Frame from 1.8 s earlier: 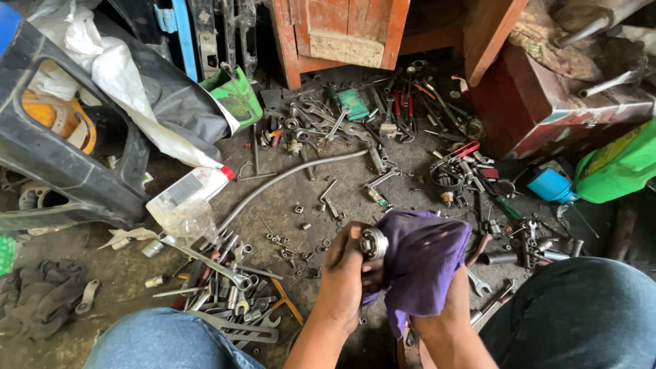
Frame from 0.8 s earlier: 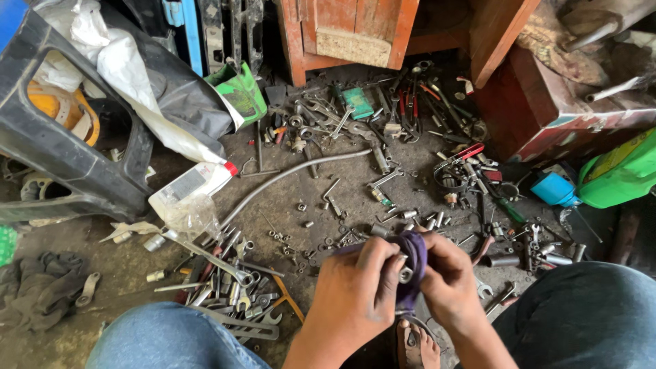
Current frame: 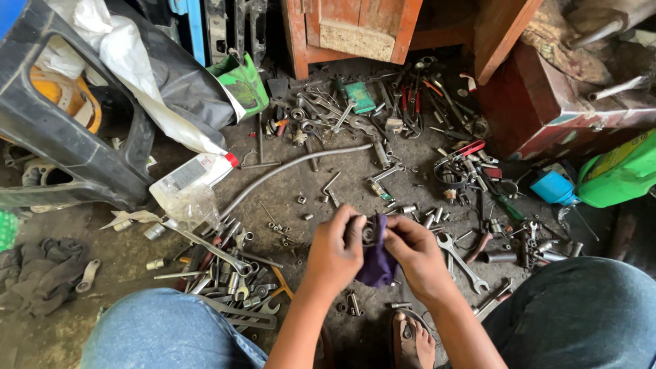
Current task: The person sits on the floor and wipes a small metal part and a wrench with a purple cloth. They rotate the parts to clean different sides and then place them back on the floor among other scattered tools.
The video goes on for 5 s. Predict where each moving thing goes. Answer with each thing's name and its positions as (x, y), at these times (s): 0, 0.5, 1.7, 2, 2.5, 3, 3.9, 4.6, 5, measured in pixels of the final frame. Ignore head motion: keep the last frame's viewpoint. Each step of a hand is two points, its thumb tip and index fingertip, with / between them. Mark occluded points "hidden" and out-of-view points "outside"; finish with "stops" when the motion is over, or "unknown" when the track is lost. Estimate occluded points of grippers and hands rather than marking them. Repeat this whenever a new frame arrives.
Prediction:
purple cloth: (377, 258) (364, 252) (376, 242) (379, 239) (379, 241) (371, 229) (361, 223) (355, 235) (374, 227)
small metal socket: (369, 235) (363, 218) (374, 209) (372, 201) (371, 216) (364, 210) (356, 218) (324, 229) (309, 233)
left hand: (365, 217)/(356, 222) (360, 215)/(357, 214) (367, 216)/(367, 198) (375, 211)/(364, 193) (375, 229)/(368, 209) (370, 220)/(361, 204) (361, 228)/(352, 221) (348, 226)/(348, 223) (315, 235)/(302, 235)
right hand: (385, 236)/(379, 233) (380, 221)/(372, 219) (386, 214)/(380, 208) (383, 195)/(374, 198) (384, 212)/(379, 214) (380, 206)/(372, 207) (373, 206)/(374, 212) (360, 216)/(362, 214) (435, 200)/(421, 195)

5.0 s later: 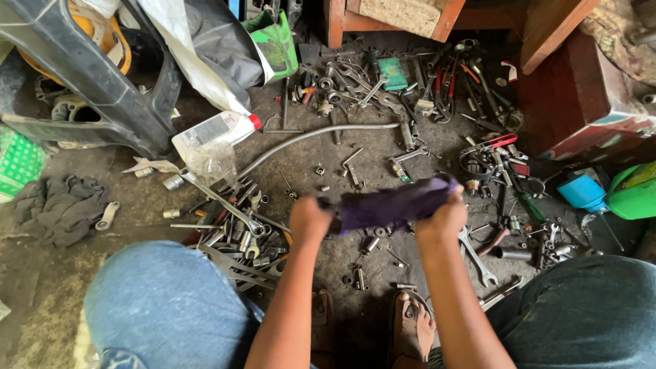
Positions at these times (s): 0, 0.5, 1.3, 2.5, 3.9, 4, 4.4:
purple cloth: (392, 205) (411, 206) (386, 194) (545, 228) (485, 221) (485, 221) (494, 223)
large open-end wrench: (478, 258) (478, 258) (478, 258) (478, 258) (396, 210) (391, 212) (388, 219)
left hand: (331, 206)/(317, 204) (290, 209)/(279, 209) (388, 181)/(388, 177) (386, 231)/(374, 224) (390, 224)/(388, 231) (388, 225)/(389, 235) (390, 228)/(383, 238)
right hand: (458, 186)/(444, 179) (460, 180)/(441, 181) (395, 194)/(396, 176) (470, 193)/(481, 188) (399, 223)/(394, 223) (402, 219)/(395, 221) (464, 238)/(469, 235)

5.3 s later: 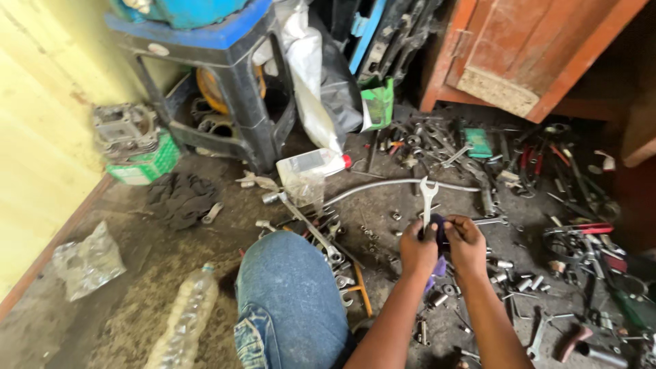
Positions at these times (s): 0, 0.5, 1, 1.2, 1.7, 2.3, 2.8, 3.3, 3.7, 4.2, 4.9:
purple cloth: (438, 251) (428, 258) (422, 273) (422, 271) (421, 268) (494, 263) (527, 271) (582, 278) (558, 283) (550, 279) (580, 274)
large open-end wrench: (426, 208) (426, 200) (444, 223) (442, 221) (439, 209) (641, 313) (561, 238) (612, 278) (605, 258) (617, 259) (610, 259)
left hand: (435, 226)/(430, 227) (428, 214)/(423, 214) (437, 238)/(431, 227) (436, 236)/(430, 227) (433, 223)/(426, 218) (547, 308)/(537, 308) (482, 253)/(478, 254) (527, 285)/(519, 289) (514, 271)/(509, 283) (516, 270)/(509, 279) (524, 278)/(517, 286)
right hand: (447, 227)/(447, 218) (428, 229)/(431, 212) (432, 236)/(432, 228) (438, 233)/(440, 229) (457, 240)/(478, 234) (535, 276)/(521, 269) (490, 245)/(482, 246) (549, 233)/(544, 236) (553, 246)/(546, 246) (541, 243)/(530, 238) (560, 229)/(545, 230)

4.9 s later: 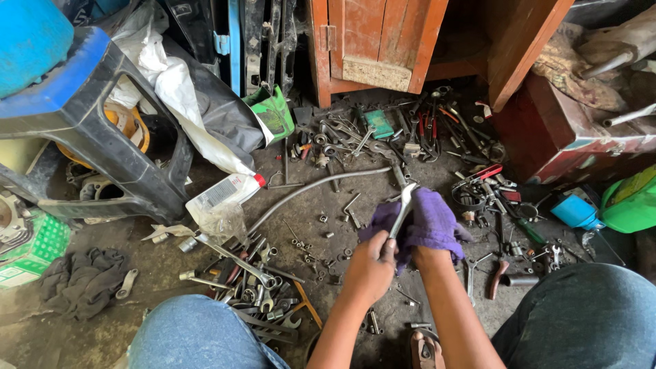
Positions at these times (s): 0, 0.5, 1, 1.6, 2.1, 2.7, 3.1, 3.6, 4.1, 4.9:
purple cloth: (422, 225) (427, 222) (428, 222) (440, 222) (438, 220) (444, 223) (420, 225) (440, 221) stops
large open-end wrench: (400, 215) (402, 215) (407, 215) (413, 228) (410, 229) (390, 206) (387, 205) (406, 211) (410, 218) (406, 225)
left hand: (392, 243)/(392, 251) (397, 238)/(396, 249) (398, 238)/(399, 254) (405, 243)/(402, 245) (400, 239)/(400, 257) (380, 225)/(376, 222) (380, 228)/(375, 226) (396, 234)/(391, 233) (404, 238)/(399, 239) (392, 244)/(392, 244)
right hand: (412, 190)/(406, 193) (427, 190)/(410, 190) (432, 194)/(420, 188) (426, 190)/(420, 190) (426, 192)/(424, 192) (439, 193)/(433, 186) (409, 196)/(398, 188) (443, 192)/(432, 191) (447, 186)/(429, 191) (426, 196)/(418, 189)

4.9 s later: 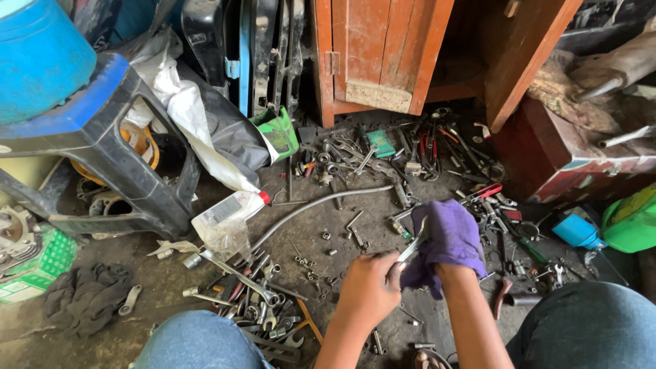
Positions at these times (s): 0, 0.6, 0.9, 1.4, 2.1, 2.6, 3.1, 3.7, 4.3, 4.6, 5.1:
purple cloth: (447, 244) (430, 246) (402, 253) (423, 248) (400, 260) (422, 254) (385, 255) (424, 242) (435, 252) (425, 250) (431, 260)
large open-end wrench: (412, 247) (390, 226) (379, 222) (402, 232) (356, 240) (360, 265) (370, 234) (407, 243) (411, 254) (401, 270) (412, 265)
left hand: (399, 265)/(398, 266) (381, 252)/(390, 250) (369, 247)/(372, 239) (388, 256)/(392, 247) (365, 243)/(364, 248) (334, 237)/(337, 245) (360, 246)/(356, 247) (409, 272)/(410, 259) (404, 272)/(401, 259) (402, 277)/(401, 260) (401, 278)/(402, 259)
right hand: (431, 220)/(424, 213) (410, 224)/(406, 217) (383, 246)/(379, 229) (408, 217)/(401, 223) (373, 242)/(371, 251) (404, 237)/(401, 238) (389, 244)/(382, 244) (409, 230)/(405, 231) (428, 222)/(415, 228) (413, 228)/(415, 231) (426, 236)/(427, 241)

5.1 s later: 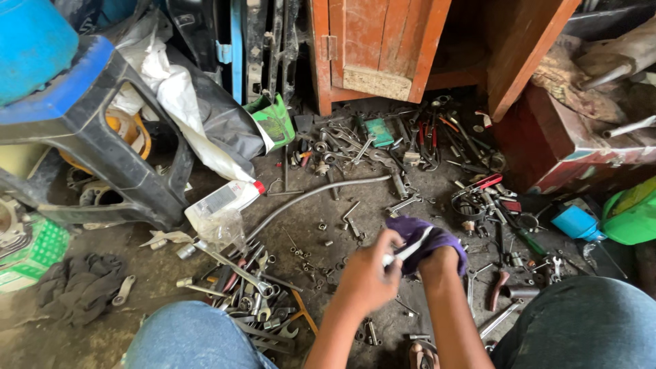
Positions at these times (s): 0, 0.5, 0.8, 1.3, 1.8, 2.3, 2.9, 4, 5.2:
purple cloth: (428, 244) (450, 239) (431, 244) (432, 252) (450, 262) (605, 273) (480, 291) (374, 230) (355, 248)
large open-end wrench: (408, 249) (238, 283) (216, 299) hidden hidden hidden hidden hidden hidden
left hand: (396, 263)/(397, 243) (263, 267)/(245, 271) (301, 265)/(272, 272) (392, 259)/(391, 246) (449, 287)/(445, 283) (417, 263)/(411, 263) (418, 277)/(407, 277) (382, 229)/(378, 236) (330, 229)/(335, 229)
right hand: (424, 220)/(425, 225) (446, 216)/(443, 220) (439, 218)/(436, 222) (410, 240)/(410, 245) (442, 251)/(446, 256) (529, 249)/(547, 249) (473, 306)/(481, 310) (394, 258)/(386, 263) (375, 258)/(383, 263)

